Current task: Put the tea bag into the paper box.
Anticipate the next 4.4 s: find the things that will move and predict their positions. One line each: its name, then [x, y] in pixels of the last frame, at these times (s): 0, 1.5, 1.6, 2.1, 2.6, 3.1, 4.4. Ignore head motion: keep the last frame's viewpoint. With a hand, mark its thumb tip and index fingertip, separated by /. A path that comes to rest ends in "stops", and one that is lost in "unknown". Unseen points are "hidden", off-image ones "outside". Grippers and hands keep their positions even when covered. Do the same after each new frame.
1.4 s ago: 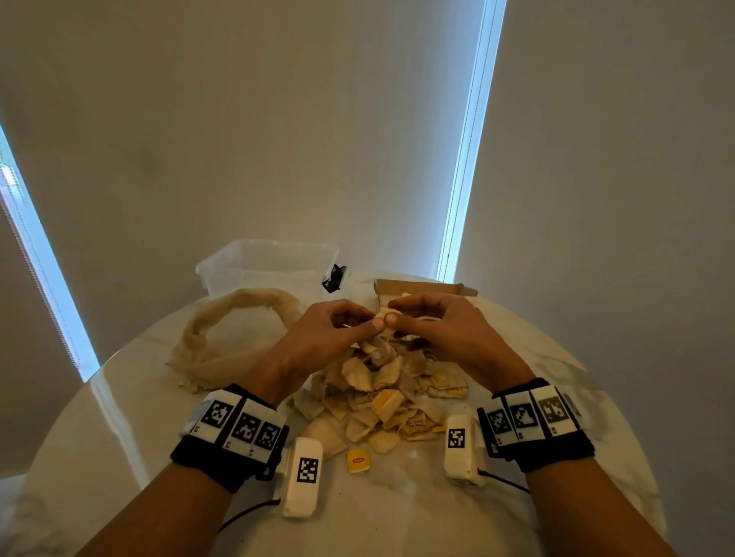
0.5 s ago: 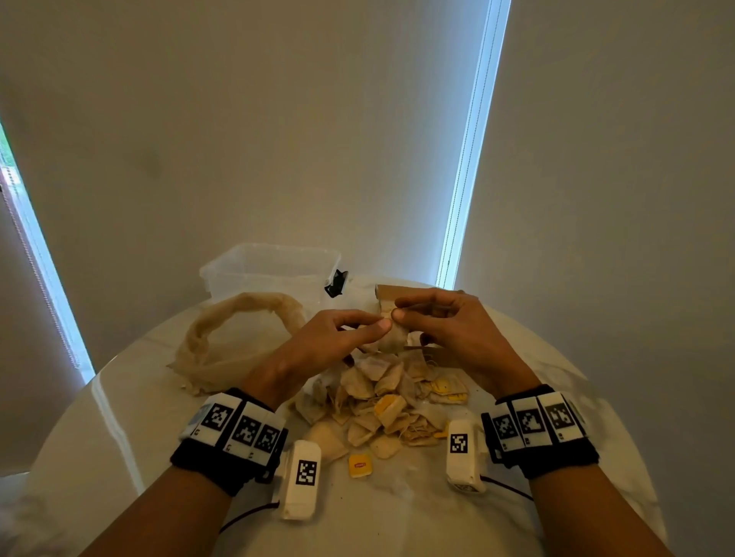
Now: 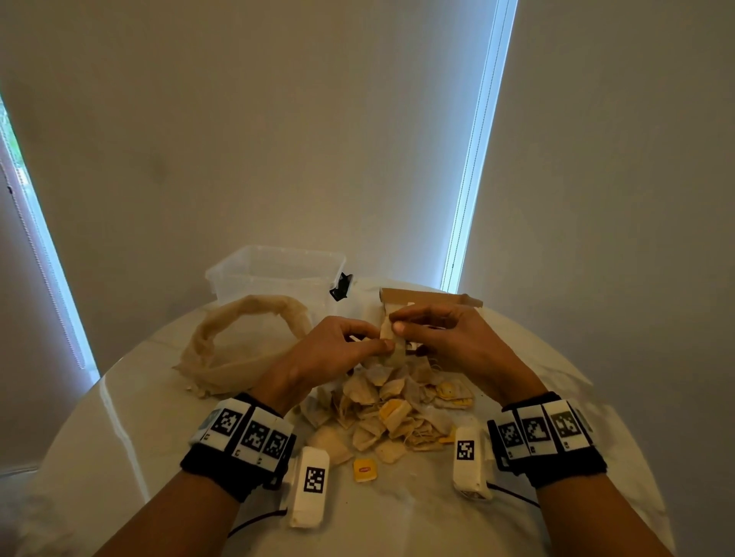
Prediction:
small beige tea bag: hidden hidden hidden hidden [363, 330] [392, 320] [385, 323]
left hand: [392, 341]/[392, 340] [370, 331]/[374, 332] [371, 332]/[374, 333] [371, 335]/[375, 335] [362, 326]/[361, 298] [373, 326]/[376, 316] [382, 332]/[377, 325]
right hand: [404, 323]/[396, 310] [398, 341]/[392, 324] [398, 339]/[392, 321] [398, 328]/[395, 322] [391, 315]/[386, 314] [409, 308]/[410, 293] [405, 318]/[397, 306]

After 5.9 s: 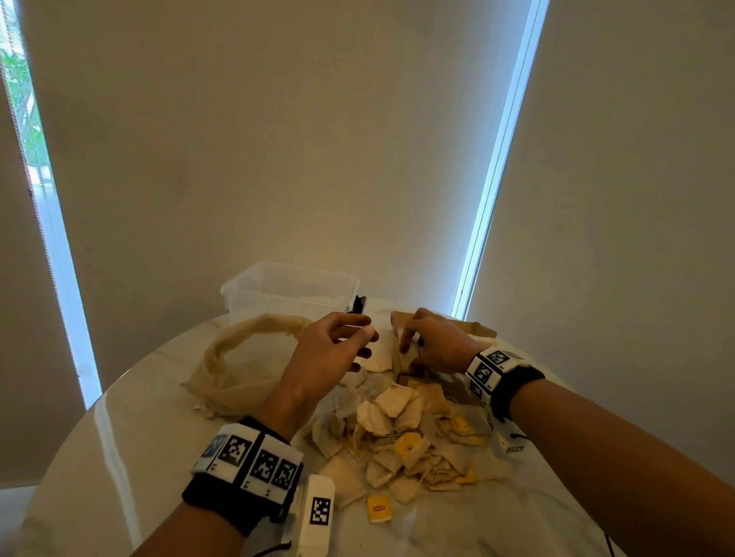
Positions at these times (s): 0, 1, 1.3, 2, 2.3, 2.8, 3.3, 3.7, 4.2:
pale flat tea bag: hidden hidden hidden hidden hidden hidden hidden [417, 384] [402, 371]
left hand: [367, 324]/[368, 315] [338, 302]/[345, 300] [323, 295]/[340, 298] [362, 466]/[348, 449] [386, 422]/[369, 404] [378, 387]/[380, 380] [411, 349]/[410, 349] [413, 369]/[407, 352] [396, 370]/[391, 362]
right hand: [411, 370]/[404, 351] [366, 374]/[349, 367] [366, 358]/[349, 354] [408, 396]/[396, 376] [428, 389]/[415, 373] [413, 403]/[395, 385] [411, 411]/[413, 392] [424, 381]/[420, 365] [407, 404]/[405, 365]

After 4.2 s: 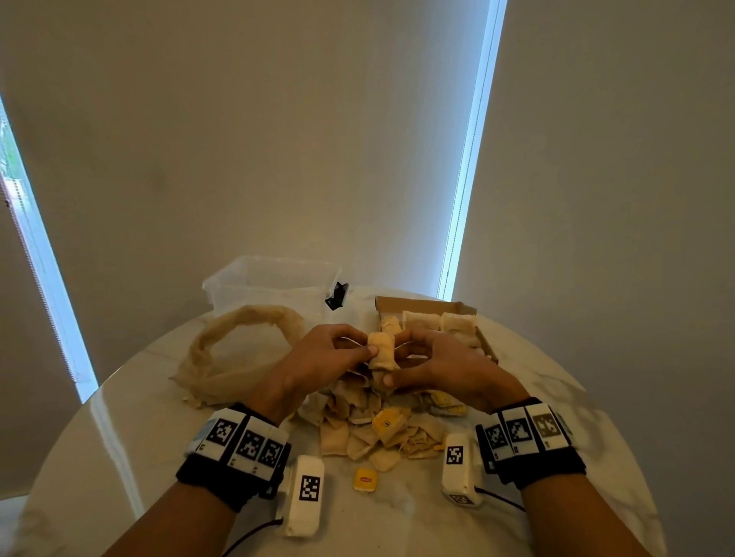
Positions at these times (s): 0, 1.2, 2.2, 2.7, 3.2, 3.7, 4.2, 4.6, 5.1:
pale flat tea bag: [381, 351] [389, 338] [383, 339] [386, 336] [459, 324] [452, 340] [464, 345] stops
left hand: [375, 351]/[372, 344] [368, 321]/[373, 317] [374, 337]/[368, 310] [371, 338]/[371, 320] [352, 305]/[354, 297] [354, 308]/[358, 299] [353, 310]/[358, 302] [351, 307]/[354, 302] [347, 303]/[349, 298]
right hand: [387, 382]/[385, 346] [397, 350]/[386, 326] [400, 339]/[393, 319] [392, 349]/[382, 326] [470, 332]/[463, 316] [469, 345]/[450, 328] [476, 329]/[460, 317] [458, 344]/[457, 341] [390, 374]/[402, 368]

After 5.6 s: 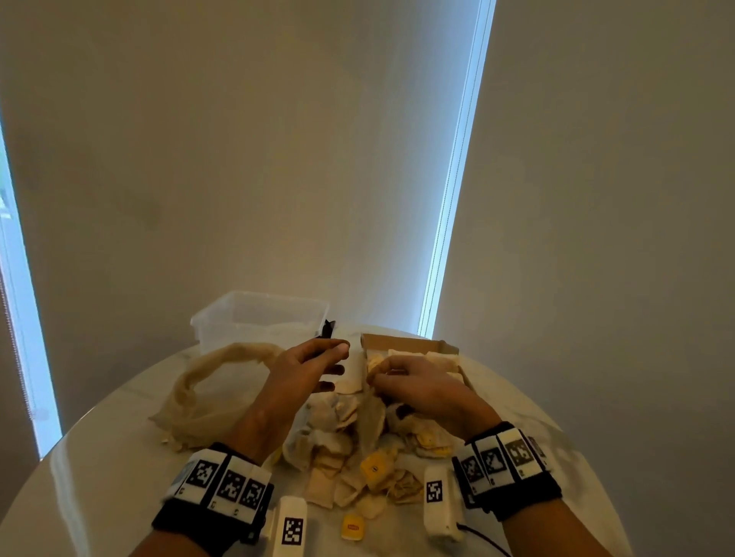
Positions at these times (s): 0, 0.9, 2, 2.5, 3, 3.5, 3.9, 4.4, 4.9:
pale flat tea bag: [370, 416] [375, 387] [374, 389] [369, 391] [377, 383] [375, 380] [409, 359] [401, 380] [408, 382]
left hand: [342, 342]/[346, 339] [363, 373]/[360, 355] [357, 371]/[355, 359] [357, 377]/[362, 364] [362, 377]/[367, 358] [357, 385]/[362, 366] [342, 361]/[350, 349] stops
right hand: [370, 377]/[367, 381] [374, 408]/[374, 375] [384, 376]/[373, 377] [383, 384]/[374, 375] [387, 390]/[375, 371] [387, 399]/[378, 372] [424, 365]/[414, 343] [413, 383]/[401, 366] [426, 359]/[415, 346]

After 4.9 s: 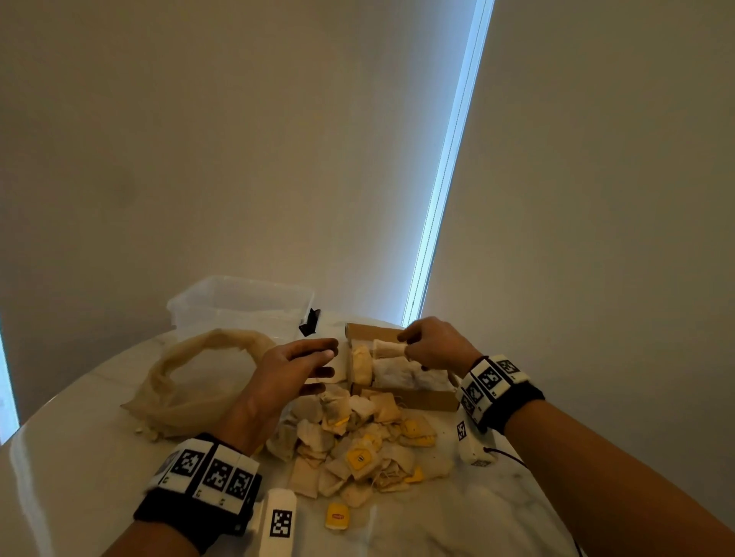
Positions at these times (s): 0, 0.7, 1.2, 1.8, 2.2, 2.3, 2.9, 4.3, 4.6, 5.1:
small beige tea bag: hidden hidden hidden hidden hidden hidden [362, 400] [361, 373] [366, 374] [370, 366]
left hand: [329, 350]/[337, 339] [323, 346]/[330, 338] [336, 344]/[342, 346] [327, 482]/[307, 471] [348, 440]/[331, 437] [366, 472]/[327, 465] [351, 399]/[346, 391] [352, 362]/[356, 364] [342, 359]/[344, 360] [349, 357]/[356, 366]
right hand: [412, 349]/[400, 336] [380, 364]/[374, 361] [355, 465]/[347, 442] [390, 463]/[386, 442] [403, 417]/[398, 404] [402, 422]/[400, 405] [409, 444]/[393, 422] [363, 374]/[365, 359] [370, 378]/[370, 359] [376, 367]/[375, 352]

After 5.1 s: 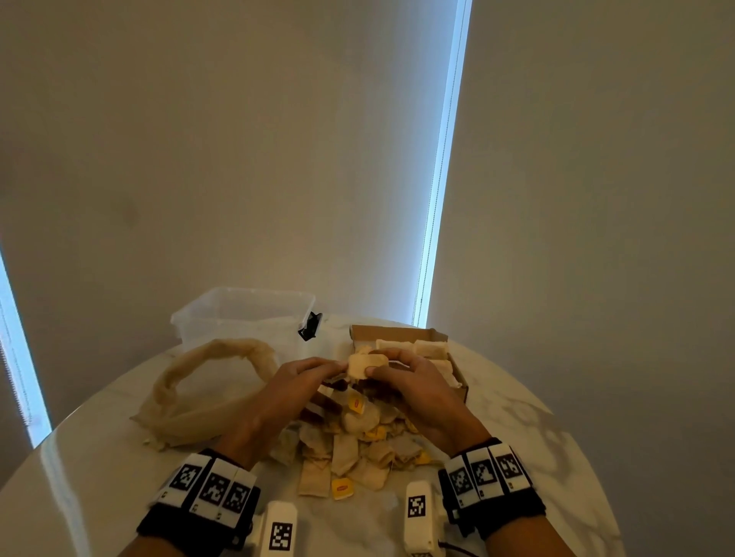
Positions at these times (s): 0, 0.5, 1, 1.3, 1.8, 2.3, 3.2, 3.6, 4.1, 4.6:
small beige tea bag: [366, 366] [354, 371] [364, 363] [355, 370] [354, 390] [382, 350] [342, 358] [349, 374] [358, 359] [358, 363]
left hand: [343, 359]/[352, 368] [338, 361]/[342, 370] [343, 348]/[346, 359] [348, 360]/[347, 362] [346, 357]/[348, 361] [343, 353]/[344, 352] [339, 357]/[334, 357] [342, 367]/[338, 363] stops
right hand: [372, 368]/[372, 352] [371, 376]/[373, 349] [363, 373]/[362, 367] [359, 372]/[356, 362] [360, 378]/[356, 364] [387, 352]/[384, 331] [348, 354]/[344, 336] [350, 366]/[337, 360] [365, 335]/[360, 331] [363, 376]/[359, 366]

